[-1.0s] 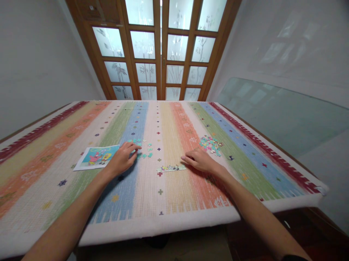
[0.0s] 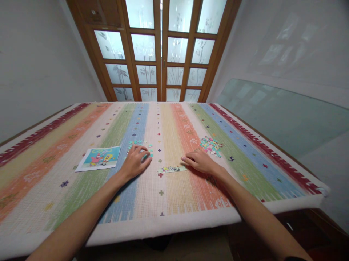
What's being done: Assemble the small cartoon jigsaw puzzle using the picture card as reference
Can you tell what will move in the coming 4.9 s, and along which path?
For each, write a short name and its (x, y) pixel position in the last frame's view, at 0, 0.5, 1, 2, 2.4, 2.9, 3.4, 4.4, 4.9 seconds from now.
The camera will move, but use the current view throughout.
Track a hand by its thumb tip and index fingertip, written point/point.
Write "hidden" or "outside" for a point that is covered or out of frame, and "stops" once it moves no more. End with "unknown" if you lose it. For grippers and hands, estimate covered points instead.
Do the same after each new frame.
pale green corner puzzle piece: hidden hidden hidden hidden hidden hidden (144, 143) (150, 151) (157, 169)
left hand: (150, 158)/(150, 157) (148, 158)/(152, 156) (150, 160)/(152, 158) (152, 162)/(156, 162) (133, 149)/(140, 146) (143, 144)/(143, 141) (144, 143)/(143, 142) (149, 151)/(149, 153) (155, 168)/(157, 170)

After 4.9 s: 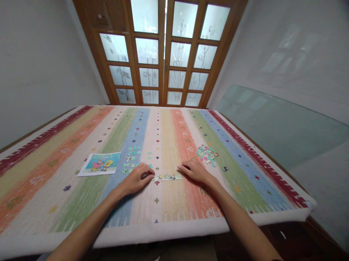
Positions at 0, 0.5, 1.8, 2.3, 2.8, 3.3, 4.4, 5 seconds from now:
pale green corner puzzle piece: hidden hidden hidden hidden (133, 164) (134, 163) (154, 172) (181, 175)
left hand: (152, 176)/(153, 177) (153, 176)/(154, 179) (153, 178)/(152, 181) (133, 164)/(134, 163) (133, 164)/(131, 166) (133, 163)/(133, 164) (152, 170)/(152, 171) (152, 181)/(152, 179)
right hand: (178, 167)/(185, 174) (178, 168)/(184, 174) (182, 180)/(182, 179) (183, 173)/(181, 176) (186, 168)/(182, 173) (185, 169)/(182, 174) (156, 175)/(155, 173) (182, 175)/(181, 175)

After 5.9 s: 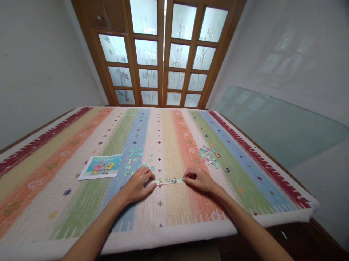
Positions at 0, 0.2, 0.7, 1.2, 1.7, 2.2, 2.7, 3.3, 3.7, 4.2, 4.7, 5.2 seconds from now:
left hand: (155, 184)/(153, 183) (154, 185)/(153, 182) (151, 185)/(150, 185) (151, 186)/(149, 185) (139, 167)/(142, 167) (150, 169)/(152, 171) (152, 169)/(154, 170) (129, 158)/(133, 157) (126, 159)/(129, 159) (140, 166)/(142, 165) (149, 169)/(154, 166) (148, 172)/(150, 172)
right hand: (185, 179)/(185, 181) (187, 181)/(187, 179) (187, 183)/(187, 183) (187, 183)/(186, 182) (187, 176)/(187, 180) (185, 171)/(185, 176) (187, 166)/(187, 172) (188, 167)/(188, 172) (188, 166)/(189, 172) (188, 167)/(189, 173) (187, 169)/(188, 174) (186, 169)/(186, 174)

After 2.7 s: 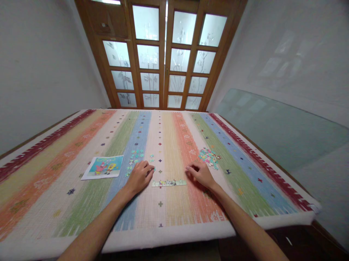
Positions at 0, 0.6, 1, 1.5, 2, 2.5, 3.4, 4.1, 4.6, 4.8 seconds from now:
teal puzzle piece: (154, 169) (154, 169) (154, 169) (154, 169) (154, 169) (154, 169) (157, 171) (168, 169) (187, 174) (185, 175)
left hand: (153, 170)/(155, 171) (131, 159)/(134, 158) (128, 160)/(130, 159) (141, 167)/(143, 165) (150, 169)/(155, 167) (149, 173)/(151, 173) (128, 158)/(131, 157) (131, 160)/(134, 158) (136, 158)/(138, 155) (136, 158)/(137, 157)
right hand: (187, 168)/(188, 173) (188, 168)/(188, 173) (188, 167)/(189, 173) (188, 168)/(189, 174) (187, 170)/(188, 175) (186, 170)/(187, 175) (159, 173)/(158, 171) (169, 171)/(169, 168) (187, 177)/(186, 175) (186, 177)/(184, 176)

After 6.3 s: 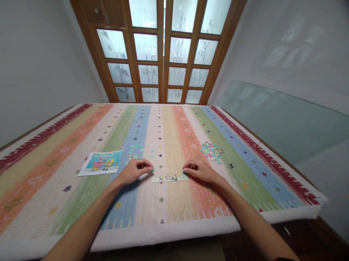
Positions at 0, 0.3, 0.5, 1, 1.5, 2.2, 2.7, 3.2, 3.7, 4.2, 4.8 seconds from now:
left hand: (152, 169)/(152, 171) (154, 173)/(153, 175) (155, 173)/(154, 175) (154, 173)/(153, 175) (154, 174)/(152, 176) (155, 181)/(152, 176) (155, 181)/(152, 176) (152, 174)/(152, 176) (147, 164)/(149, 164) (125, 155)/(129, 155) (125, 157)/(128, 156)
right hand: (184, 170)/(184, 172) (184, 171)/(185, 172) (184, 171)/(185, 173) (185, 171)/(184, 173) (186, 174)/(185, 172) (186, 179)/(185, 174) (186, 180)/(186, 173) (186, 179)/(186, 174) (185, 174)/(186, 175) (186, 171)/(187, 174) (186, 169)/(187, 173)

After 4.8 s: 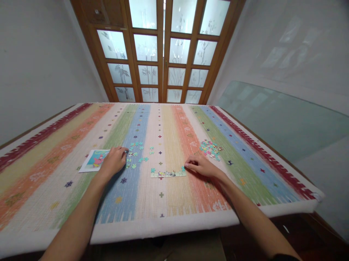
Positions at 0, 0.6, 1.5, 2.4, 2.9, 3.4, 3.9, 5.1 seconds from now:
left hand: (125, 154)/(129, 153) (128, 150)/(130, 150) (131, 151)/(129, 153) (144, 161)/(145, 160) (143, 162)/(147, 158) (140, 154)/(143, 150) (122, 149)/(125, 147) (135, 148)/(137, 141)

